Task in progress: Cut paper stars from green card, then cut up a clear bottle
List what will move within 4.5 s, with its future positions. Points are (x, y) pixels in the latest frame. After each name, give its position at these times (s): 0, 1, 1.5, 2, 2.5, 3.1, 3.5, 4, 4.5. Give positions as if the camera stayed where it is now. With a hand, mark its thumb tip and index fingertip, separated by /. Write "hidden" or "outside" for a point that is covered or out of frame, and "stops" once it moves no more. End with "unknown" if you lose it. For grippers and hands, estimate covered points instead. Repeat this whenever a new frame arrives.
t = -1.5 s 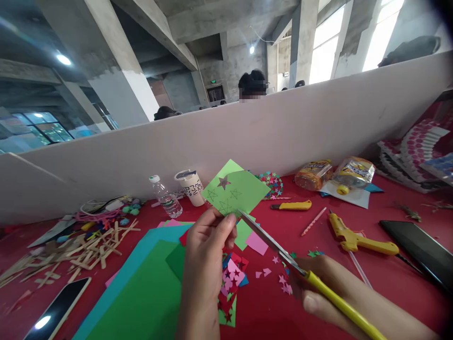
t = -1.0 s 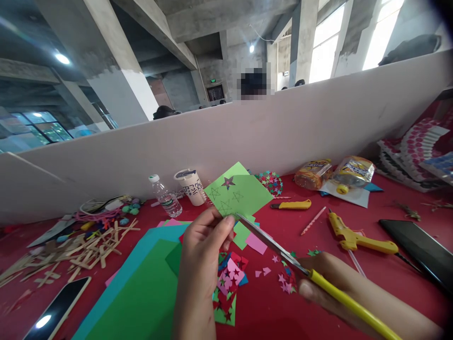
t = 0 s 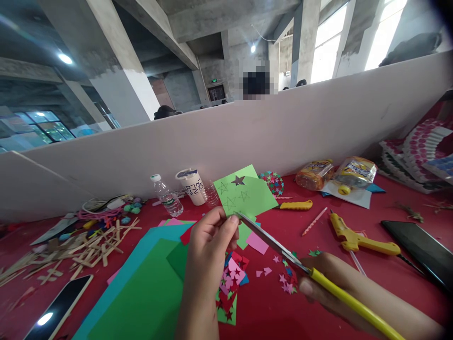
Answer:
light green card with star cutouts: (245, 194) (244, 195) (230, 191) (234, 193) (234, 194) (235, 194) (244, 190) (253, 201) (257, 210)
left hand: (236, 217)/(236, 233) (232, 217)/(233, 230) (238, 215)/(235, 227) (246, 214)/(244, 223) (244, 217)/(242, 230) (247, 215)/(245, 227) (235, 212)/(233, 219) (236, 212)/(237, 215) (234, 217)/(236, 224)
right hand: (294, 284)/(324, 297) (293, 286)/(322, 297) (294, 278)/(320, 305) (297, 277)/(309, 299) (294, 273)/(307, 306) (293, 271)/(309, 303) (290, 276)/(319, 292) (288, 276)/(313, 296) (295, 299)/(320, 316)

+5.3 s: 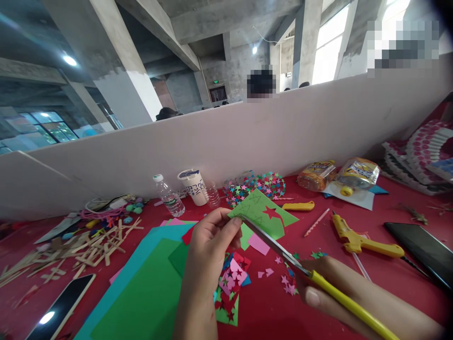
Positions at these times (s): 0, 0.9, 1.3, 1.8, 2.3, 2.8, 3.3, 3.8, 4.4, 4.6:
light green card with star cutouts: (263, 212) (266, 212) (267, 215) (265, 216) (265, 216) (265, 215) (264, 214) (258, 190) stops
right hand: (300, 298)/(321, 313) (306, 294)/(318, 305) (298, 289)/(316, 304) (296, 288)/(319, 302) (296, 282)/(328, 297) (292, 284)/(326, 296) (296, 285)/(328, 294) (302, 279)/(315, 305) (297, 275)/(317, 307) (296, 277)/(318, 307)

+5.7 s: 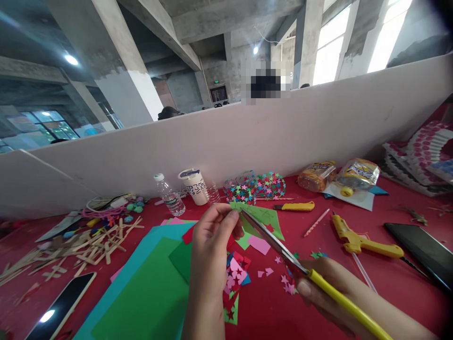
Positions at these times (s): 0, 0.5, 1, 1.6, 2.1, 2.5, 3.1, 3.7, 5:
left hand: (237, 212)/(236, 216) (235, 219)/(235, 225) (240, 215)/(241, 219) (237, 215)/(238, 222) (239, 217)/(240, 225) (240, 218)/(240, 226) (238, 218)/(239, 224) (246, 220)/(244, 229) (248, 218)/(244, 231)
right hand: (293, 277)/(319, 296) (295, 289)/(329, 305) (297, 274)/(326, 295) (294, 287)/(326, 297) (296, 282)/(326, 300) (295, 281)/(327, 296) (299, 283)/(330, 297) (298, 290)/(324, 312) (290, 275)/(313, 301)

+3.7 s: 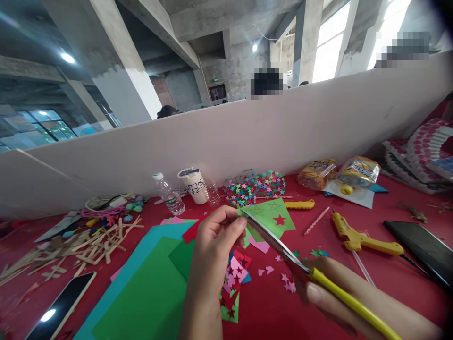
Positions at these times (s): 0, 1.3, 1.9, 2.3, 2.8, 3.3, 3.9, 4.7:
light green card with star cutouts: (270, 218) (268, 213) (256, 225) (241, 214) (238, 214) (238, 214) (237, 216) (238, 228)
left hand: (247, 219)/(245, 228) (248, 217)/(245, 230) (237, 215)/(237, 222) (239, 212)/(238, 215) (238, 216)/(238, 223) (238, 218)/(237, 226) (237, 219)/(235, 228) (233, 218)/(234, 226)
right hand: (300, 288)/(326, 310) (292, 274)/(314, 299) (294, 277)/(322, 295) (291, 281)/(317, 295) (296, 299)/(320, 317) (296, 288)/(327, 308) (295, 290)/(326, 299) (311, 286)/(328, 311)

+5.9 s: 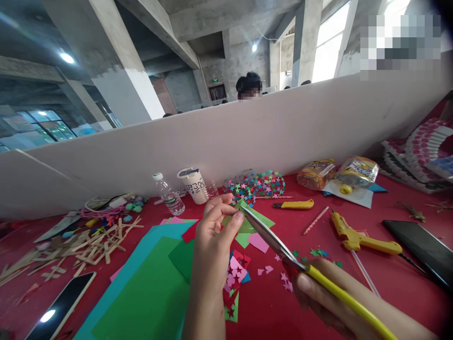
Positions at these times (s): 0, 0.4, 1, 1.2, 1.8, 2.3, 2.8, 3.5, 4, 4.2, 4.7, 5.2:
yellow-handled scissors: (300, 265) (300, 267) (309, 252) (318, 233) (364, 229) (351, 232) (331, 254) (349, 247) (325, 274) (327, 278) (333, 287) (332, 291)
light green card with star cutouts: (248, 222) (248, 225) (259, 233) (280, 240) (323, 225) (315, 239) (305, 270) (305, 267) (278, 265) (268, 261) stops
left hand: (241, 212)/(239, 219) (239, 214)/(238, 222) (250, 215)/(248, 221) (271, 221)/(270, 227) (303, 257)/(306, 262) (287, 245)/(287, 253) (304, 269)/(296, 261) (281, 253)/(310, 258) (287, 263)/(282, 258) (273, 255)/(266, 248) (271, 254)/(266, 250) (272, 256)/(269, 252)
right hand: (296, 272)/(306, 305) (291, 277)/(312, 310) (289, 264)/(311, 282) (296, 248)/(322, 269) (338, 227)/(344, 245) (331, 239)/(355, 268) (324, 274)/(340, 284) (326, 259)/(353, 289) (319, 288)/(344, 291) (317, 294)/(340, 296) (321, 301)/(342, 313) (320, 305)/(352, 319)

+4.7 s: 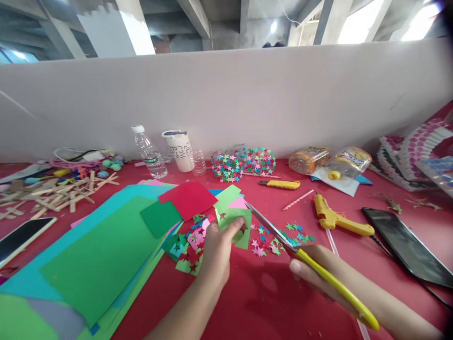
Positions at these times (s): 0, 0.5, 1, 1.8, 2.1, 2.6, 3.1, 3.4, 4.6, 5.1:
right hand: (283, 262)/(301, 277) (281, 265)/(310, 282) (280, 264)/(309, 282) (282, 264)/(306, 283) (288, 270)/(296, 286) (283, 267)/(301, 287) (280, 261)/(304, 287) (281, 263)/(307, 285) (284, 264)/(309, 281) (288, 255)/(304, 284)

